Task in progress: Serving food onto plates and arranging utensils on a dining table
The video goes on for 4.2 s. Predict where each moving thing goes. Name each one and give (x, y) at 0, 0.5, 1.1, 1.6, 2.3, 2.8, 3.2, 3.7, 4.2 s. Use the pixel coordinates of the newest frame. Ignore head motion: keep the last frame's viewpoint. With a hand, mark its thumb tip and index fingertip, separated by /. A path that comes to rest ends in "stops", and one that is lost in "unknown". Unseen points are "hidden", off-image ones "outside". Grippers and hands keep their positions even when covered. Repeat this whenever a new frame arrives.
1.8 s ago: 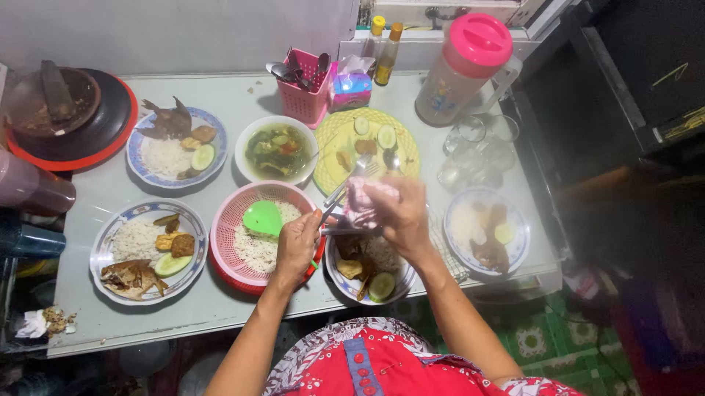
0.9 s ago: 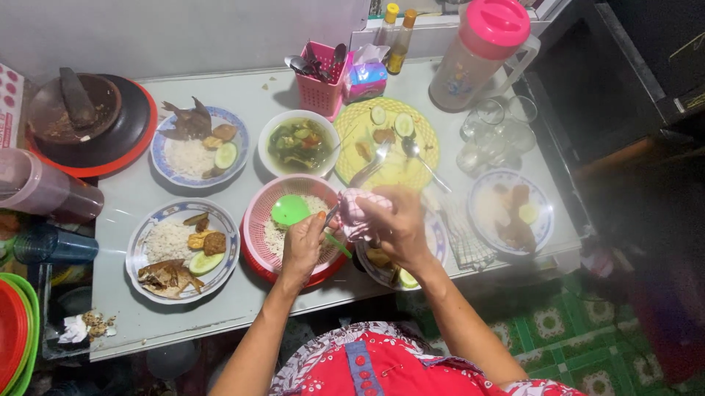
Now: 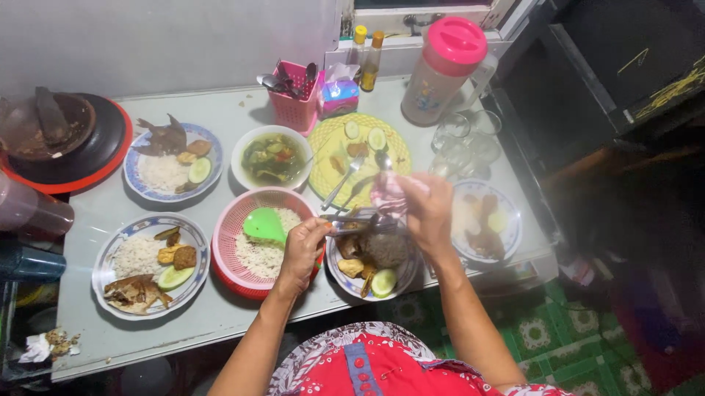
pink and white checked cloth: (392, 196) (434, 181) (458, 183) (469, 199) (505, 195) (507, 200) (505, 195) (499, 192) (448, 188)
metal fork: (350, 199) (385, 187) (419, 204) (435, 212) (459, 205) (452, 202) (449, 202) (441, 203) hidden
left hand: (330, 224)/(336, 228) (359, 212)/(365, 213) (384, 224)/(393, 219) (400, 222)/(403, 229) (423, 218)/(427, 217) (427, 225)/(430, 220) (434, 212)/(434, 212) (420, 218)/(421, 204) (381, 205)/(383, 190)
right hand: (400, 195)/(386, 177) (453, 199)/(443, 172) (477, 196)/(470, 173) (486, 215)/(479, 191) (517, 219)/(519, 188) (505, 215)/(516, 188) (502, 209)/(516, 183) (496, 206)/(512, 180) (453, 206)/(465, 175)

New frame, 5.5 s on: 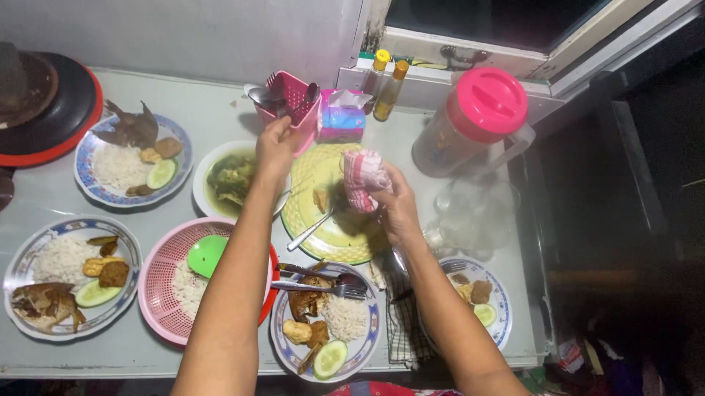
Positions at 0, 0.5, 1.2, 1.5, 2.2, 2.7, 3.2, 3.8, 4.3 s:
pink and white checked cloth: (365, 178) (371, 172) (354, 234) (354, 242) (345, 269) (351, 280) (366, 291) (374, 291) (387, 303)
metal spoon: (268, 101) (256, 106) (310, 203) (329, 197) (313, 279) (315, 272) (328, 283) (338, 294) (353, 285)
left hand: (301, 138)/(290, 117) (260, 122)/(248, 110) (280, 182)/(264, 159) (329, 223)/(330, 207) (307, 286)/(317, 285) (295, 289)/(306, 282) (310, 302)/(321, 292) (324, 312)/(333, 300) (332, 305)/(339, 293)
right hand: (369, 191)/(377, 160) (373, 187)/(383, 154) (353, 243)/(357, 203) (357, 253)/(358, 229) (365, 286)/(362, 266) (361, 300)/(366, 271) (363, 300)/(374, 272) (383, 302)/(388, 284) (392, 312)/(400, 294)

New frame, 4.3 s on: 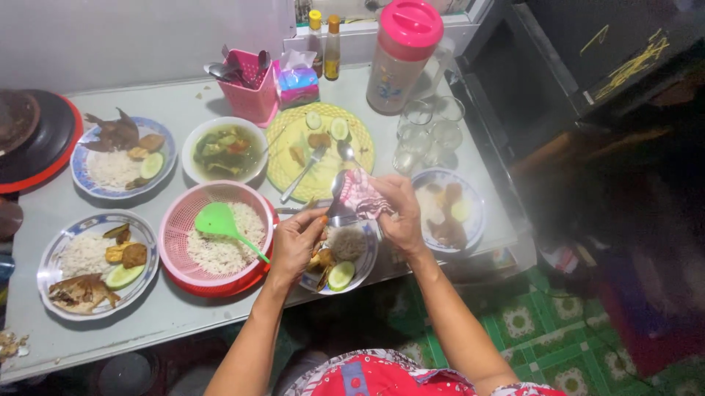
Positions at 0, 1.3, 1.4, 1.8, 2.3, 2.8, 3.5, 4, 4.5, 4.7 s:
pink and white checked cloth: (363, 195) (376, 193) (377, 193) (361, 191) (357, 183) (334, 178) (336, 179) (356, 157) (365, 151) (370, 152)
metal spoon: (335, 198) (347, 213) (346, 208) (338, 203) (330, 195) (309, 195) (320, 195) (335, 183) (336, 177) (335, 172)
left hand: (322, 218)/(326, 208) (334, 223)/(339, 214) (332, 223)/(336, 214) (325, 212)/(330, 205) (312, 214)/(315, 205) (299, 210)/(302, 207) (315, 203)/(316, 200) (329, 199)/(331, 194) (328, 199)/(333, 191) (325, 200)/(327, 186)
right hand: (371, 203)/(371, 182) (386, 202)/(384, 179) (384, 202)/(382, 180) (374, 198)/(368, 174) (368, 192)/(359, 170) (336, 190)/(338, 167) (333, 188)/(329, 167) (351, 162)/(345, 146) (370, 154)/(358, 143) (377, 157)/(367, 140)

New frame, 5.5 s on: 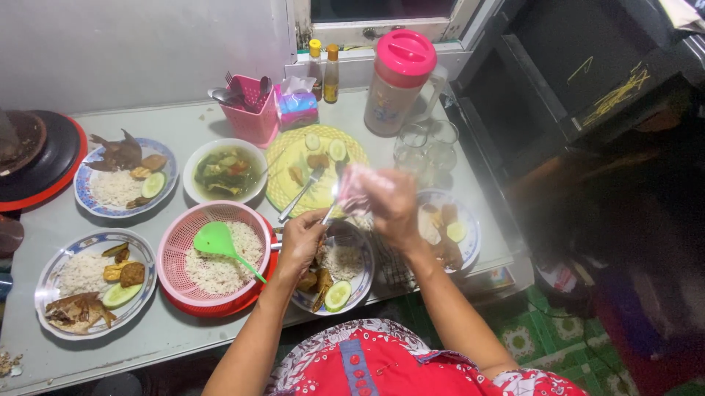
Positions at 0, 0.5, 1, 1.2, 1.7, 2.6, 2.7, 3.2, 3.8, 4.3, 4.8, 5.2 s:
pink and white checked cloth: (358, 189) (357, 191) (352, 192) (355, 193) (350, 204) (331, 225) (350, 208) (372, 192) (368, 203) (376, 194) (380, 194) (381, 204)
metal spoon: (331, 209) (331, 212) (328, 218) (328, 216) (328, 218) (333, 201) (322, 221) (340, 202) (341, 210) (336, 200) (350, 205) (357, 208)
left hand: (324, 225)/(329, 205) (323, 222)/(330, 213) (321, 224)/(329, 216) (319, 222)/(328, 215) (330, 228)/(341, 213) (299, 203)/(331, 215) (306, 205)/(335, 218) (327, 220)/(333, 220) (325, 217)/(330, 231) (318, 210)/(328, 223) (334, 224)/(339, 219) (340, 225)/(345, 221)
right hand: (361, 192)/(352, 178) (374, 203)/(364, 178) (370, 201)/(352, 180) (363, 196)/(349, 184) (347, 208)/(340, 196) (334, 231)/(323, 217) (334, 213)/(327, 201) (379, 191)/(367, 181) (381, 204)/(367, 196) (396, 200)/(378, 185) (388, 192)/(376, 182) (388, 202)/(375, 193)

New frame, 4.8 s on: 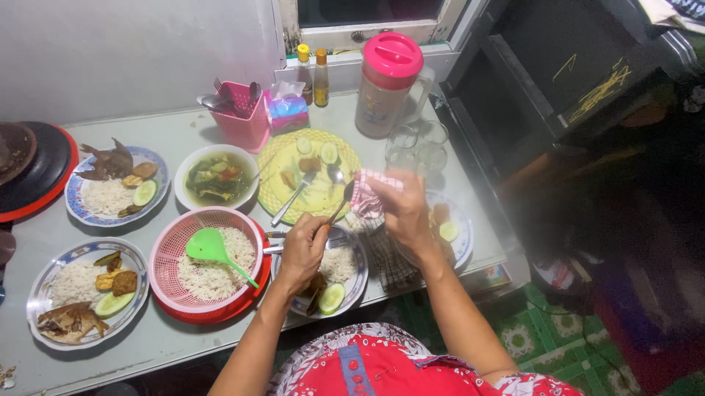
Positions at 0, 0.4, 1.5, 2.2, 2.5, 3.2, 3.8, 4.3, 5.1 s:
pink and white checked cloth: (370, 195) (371, 205) (447, 206) (457, 194) (451, 193) (416, 188) (351, 183) (302, 163) (280, 116)
metal spoon: (340, 206) (348, 210) (406, 212) (406, 207) (400, 206) (393, 207) stops
left hand: (326, 226)/(331, 221) (332, 226)/(337, 222) (388, 223)/(391, 220) (385, 224)/(386, 222) (383, 224)/(382, 219) (351, 212)/(353, 200) (289, 203)/(290, 191) (227, 170)/(230, 159) (221, 121)/(224, 94)
right hand: (379, 193)/(366, 183) (379, 202)/(366, 193) (455, 225)/(456, 196) (456, 208)/(464, 184) (448, 205)/(458, 181) (418, 201)/(424, 173) (355, 191)/(358, 166) (302, 168)/(311, 147) (282, 118)/(287, 108)

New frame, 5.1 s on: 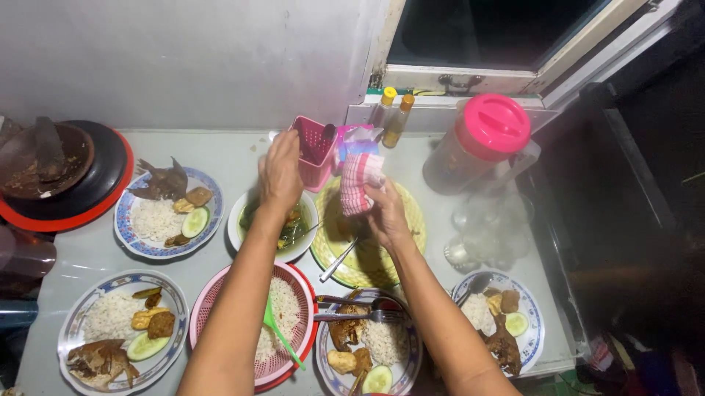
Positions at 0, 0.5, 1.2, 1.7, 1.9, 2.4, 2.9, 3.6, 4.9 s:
pink and white checked cloth: (360, 181) (379, 214) (397, 285) (411, 256) (384, 267) (428, 239) (430, 242) (447, 243) (436, 252)
metal fork: (289, 134) (331, 227) (360, 270) (373, 266) (384, 243) (381, 265) (379, 272) (374, 275) (380, 288)
left hand: (290, 167)/(299, 139) (302, 179)/(302, 169) (369, 234)/(376, 243) (368, 280)/(376, 277) (357, 275)/(368, 277) (357, 292)/(364, 290) (344, 289)/(357, 299) (335, 287)/(347, 305) (345, 311)/(354, 309)
right hand: (362, 185)/(369, 172) (385, 220)/(382, 203) (403, 290)/(387, 267) (411, 259)/(415, 246) (393, 282)/(392, 254) (436, 255)/(442, 231) (439, 258)/(444, 231) (455, 264)/(463, 236) (447, 271)/(450, 245)

